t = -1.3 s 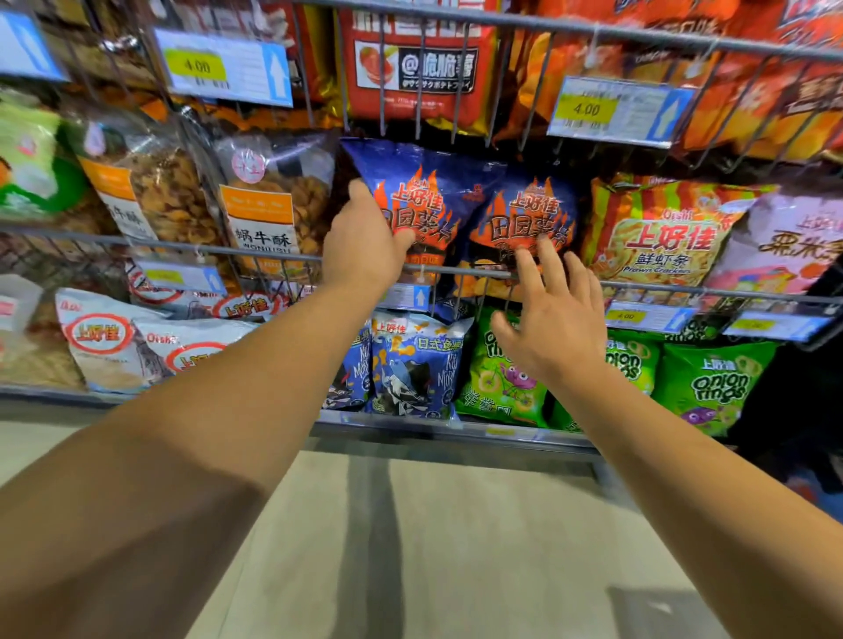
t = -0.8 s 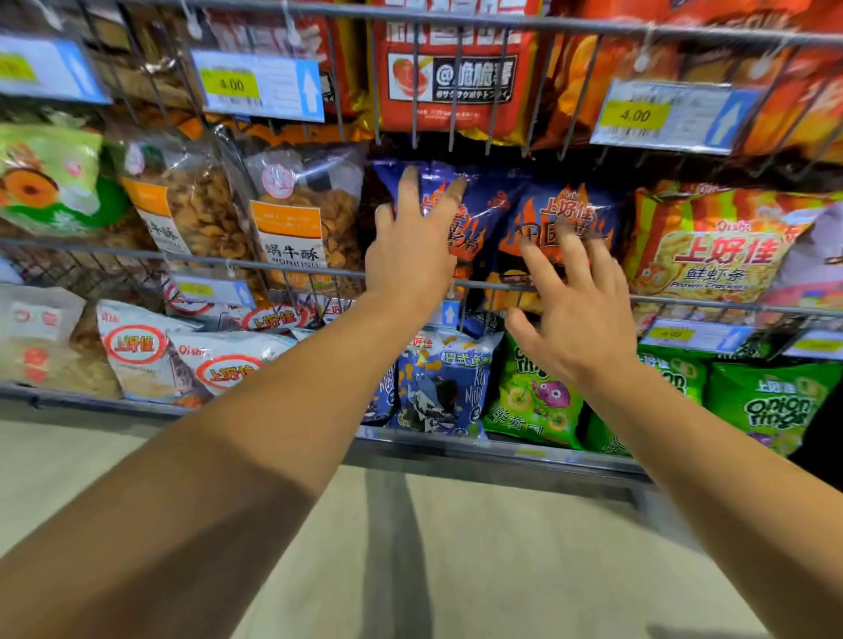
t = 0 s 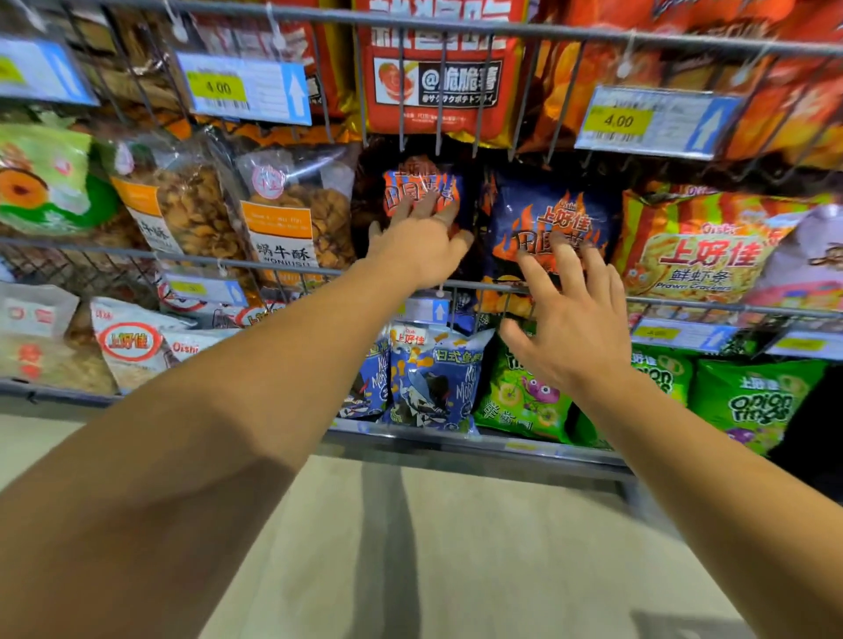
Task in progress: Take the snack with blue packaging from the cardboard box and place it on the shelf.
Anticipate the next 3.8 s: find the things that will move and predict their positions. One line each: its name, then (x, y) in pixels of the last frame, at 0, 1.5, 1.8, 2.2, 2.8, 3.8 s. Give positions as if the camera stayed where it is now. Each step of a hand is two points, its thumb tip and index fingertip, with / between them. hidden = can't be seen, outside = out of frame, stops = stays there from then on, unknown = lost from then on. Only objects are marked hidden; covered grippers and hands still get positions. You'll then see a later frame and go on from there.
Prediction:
blue flame-print chip bag: (419, 211) (441, 216) stops

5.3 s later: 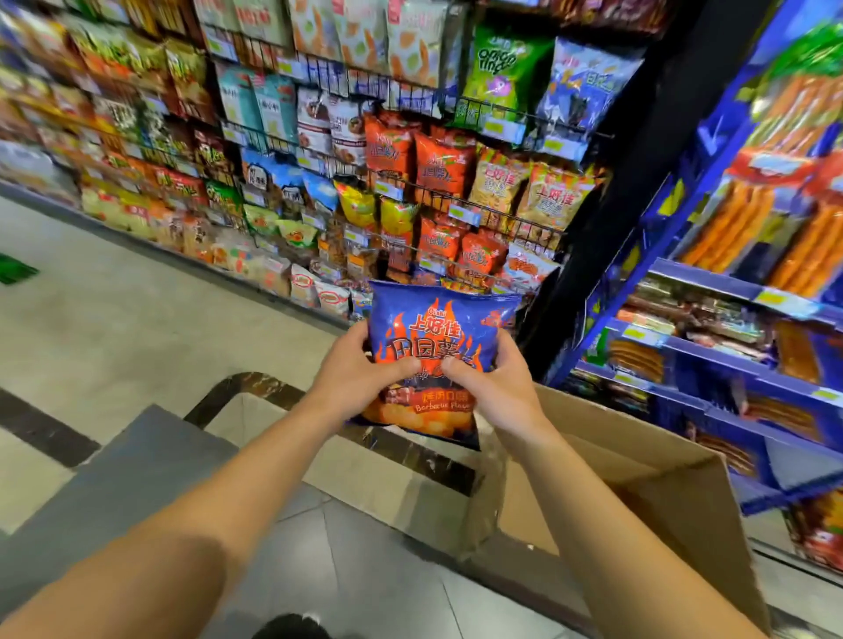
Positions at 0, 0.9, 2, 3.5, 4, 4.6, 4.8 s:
blue flame-print chip bag: (432, 362) (351, 269) (384, 288) (397, 274) stops
left hand: (422, 367)/(401, 333) (346, 249)/(337, 243) (376, 282)/(374, 273) (390, 268)/(380, 259) (404, 282)/(405, 264) (397, 281)/(401, 266) (399, 275)/(405, 260)
right hand: (441, 363)/(461, 329) (406, 280)/(430, 255) (407, 312)/(421, 291) (401, 311)/(414, 290) (402, 311)/(414, 290) (404, 298)/(416, 283) (412, 290)/(420, 278)

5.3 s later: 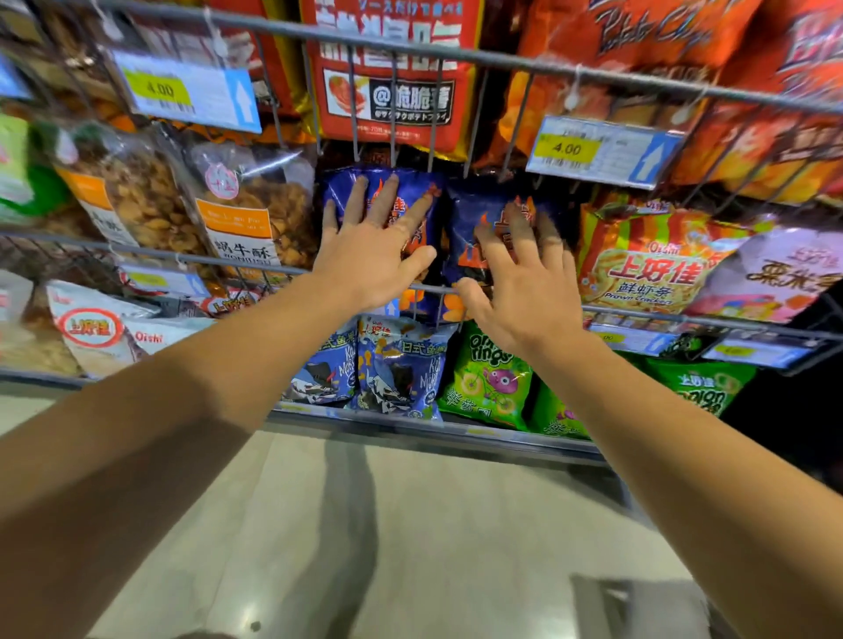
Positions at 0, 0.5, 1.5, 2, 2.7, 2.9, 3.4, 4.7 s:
blue flame-print chip bag: (382, 235) (387, 232) (387, 232) (387, 232) (397, 235) (406, 232) (399, 233) (400, 224)
blue flame-print chip bag: (503, 240) (514, 249) (514, 249) (514, 249) (513, 244) (523, 246) (519, 245) (517, 241)
left hand: (430, 245)/(426, 187) (566, 384)/(528, 317) (685, 323)/(699, 252) (554, 320)/(545, 259) (403, 248)/(388, 177) (405, 245)/(397, 189) (417, 243)/(391, 237) (393, 248)/(381, 188)
right hand: (463, 274)/(483, 224) (630, 378)/(643, 318) (745, 312)/(763, 256) (658, 337)/(661, 283) (469, 293)/(477, 238) (484, 293)/(491, 237) (480, 300)/(482, 250) (494, 300)/(495, 251)

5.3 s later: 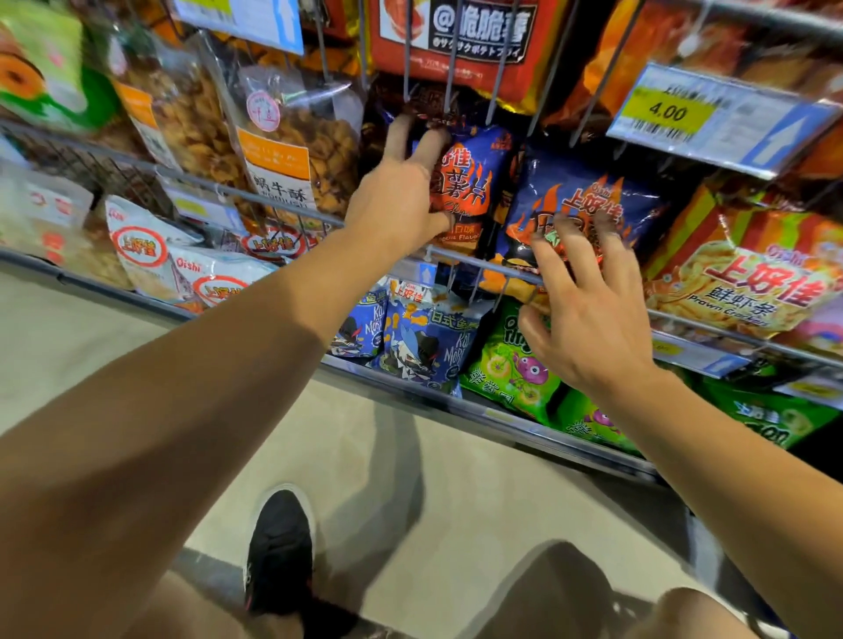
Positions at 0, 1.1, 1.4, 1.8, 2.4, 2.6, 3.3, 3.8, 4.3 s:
blue flame-print chip bag: (448, 187) (452, 190) (465, 202) (456, 190) (454, 178) (451, 180) (437, 181) (428, 175) (429, 171)
left hand: (451, 220)/(442, 138) (445, 220)/(437, 138) (449, 217)/(459, 144) (443, 215)/(447, 137) (494, 229)/(483, 177) (475, 234)/(437, 226) (552, 229)/(518, 181) (477, 214)/(463, 177) (505, 278)/(491, 209)
right hand: (533, 298)/(548, 237) (550, 283)/(574, 212) (547, 294)/(570, 230) (540, 291)/(558, 227) (544, 288)/(558, 227) (545, 301)/(566, 253) (548, 291)/(604, 220) (543, 300)/(571, 237) (582, 350)/(601, 292)

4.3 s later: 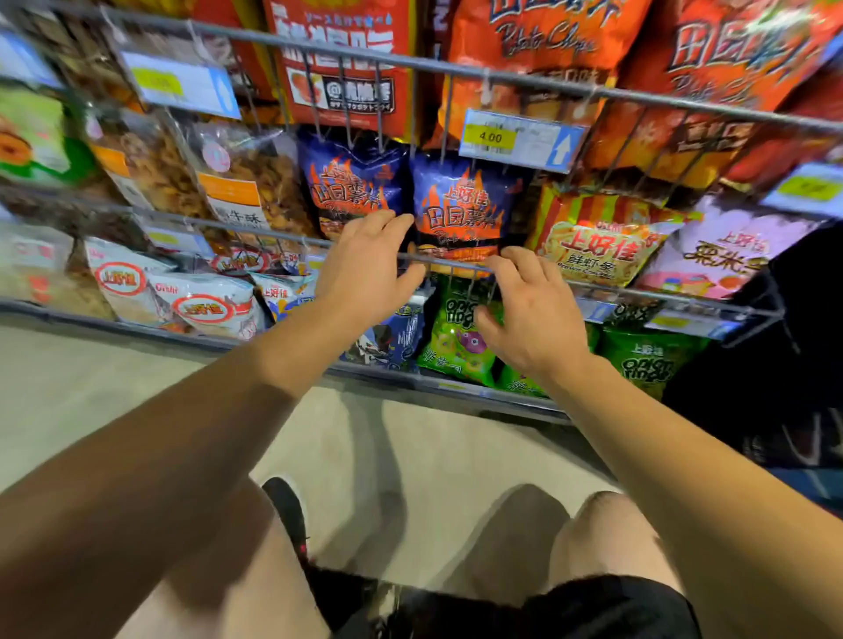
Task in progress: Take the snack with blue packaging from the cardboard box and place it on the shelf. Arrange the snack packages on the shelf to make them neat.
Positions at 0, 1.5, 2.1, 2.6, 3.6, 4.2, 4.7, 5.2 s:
orange potato chip bag: (705, 86) (705, 86) (724, 36) (739, 33) (803, 22) outside (705, 14) (705, 14)
orange potato chip bag: (540, 59) (540, 59) (540, 59) (540, 59) (552, 14) (555, 15) (573, 71) (573, 71)
yellow and red snack bag: (342, 63) (342, 63) (342, 63) (342, 63) (342, 63) (342, 63) outside outside
left hand: (418, 264)/(403, 214) (753, 207)/(762, 156) (776, 62)/outside outside (544, 15)/outside (536, 20)/outside outside outside
right hand: (481, 310)/(493, 267) outside outside (840, 110)/outside (585, 54)/outside (591, 31)/outside outside outside

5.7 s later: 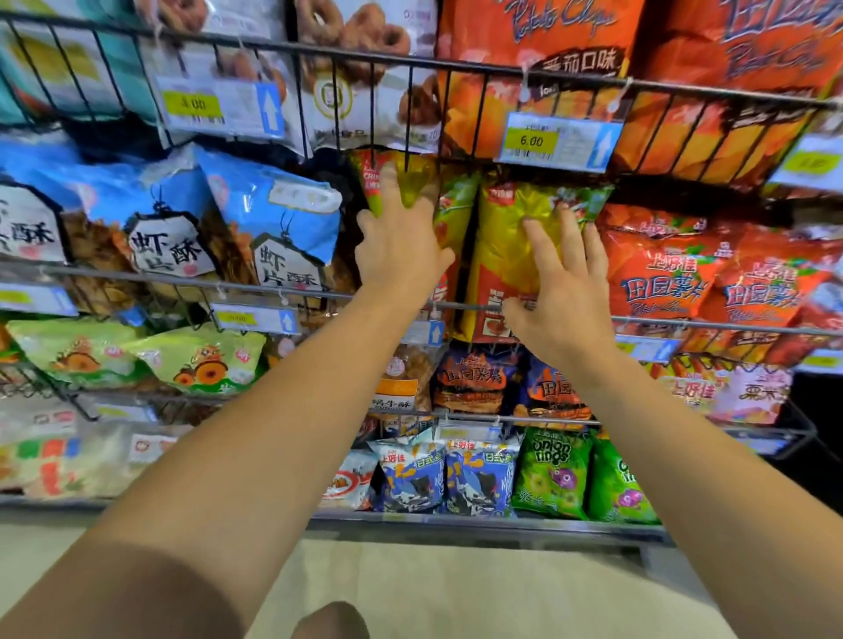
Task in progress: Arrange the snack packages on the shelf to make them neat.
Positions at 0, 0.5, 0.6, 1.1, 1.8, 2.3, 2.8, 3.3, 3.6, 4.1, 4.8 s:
light blue shrimp cracker bag: (279, 231) (279, 231) (279, 231) (279, 231) (279, 231) (276, 228) (294, 224) (290, 233) (296, 233) stops
light blue shrimp cracker bag: (158, 231) (158, 231) (158, 231) (158, 231) (158, 231) (159, 218) (173, 209) (167, 219) stops
left hand: (449, 244)/(426, 192) (454, 265)/(401, 179) (455, 266)/(400, 177) (443, 266)/(397, 173) (203, 283)/(145, 232) (197, 239)/(149, 176) (164, 231)/(172, 164) (181, 245)/(168, 174) (255, 220)/(229, 179) (282, 223)/(246, 198) (277, 217)/(244, 195)
right hand: (509, 298)/(532, 222) (514, 294)/(533, 216) (517, 293)/(532, 215) (506, 300)/(530, 214) (336, 295)/(346, 246) (264, 252)/(296, 181) (275, 256)/(307, 184) (296, 267)/(303, 181) (318, 245)/(363, 196) (324, 251)/(372, 184) (321, 257)/(370, 190)

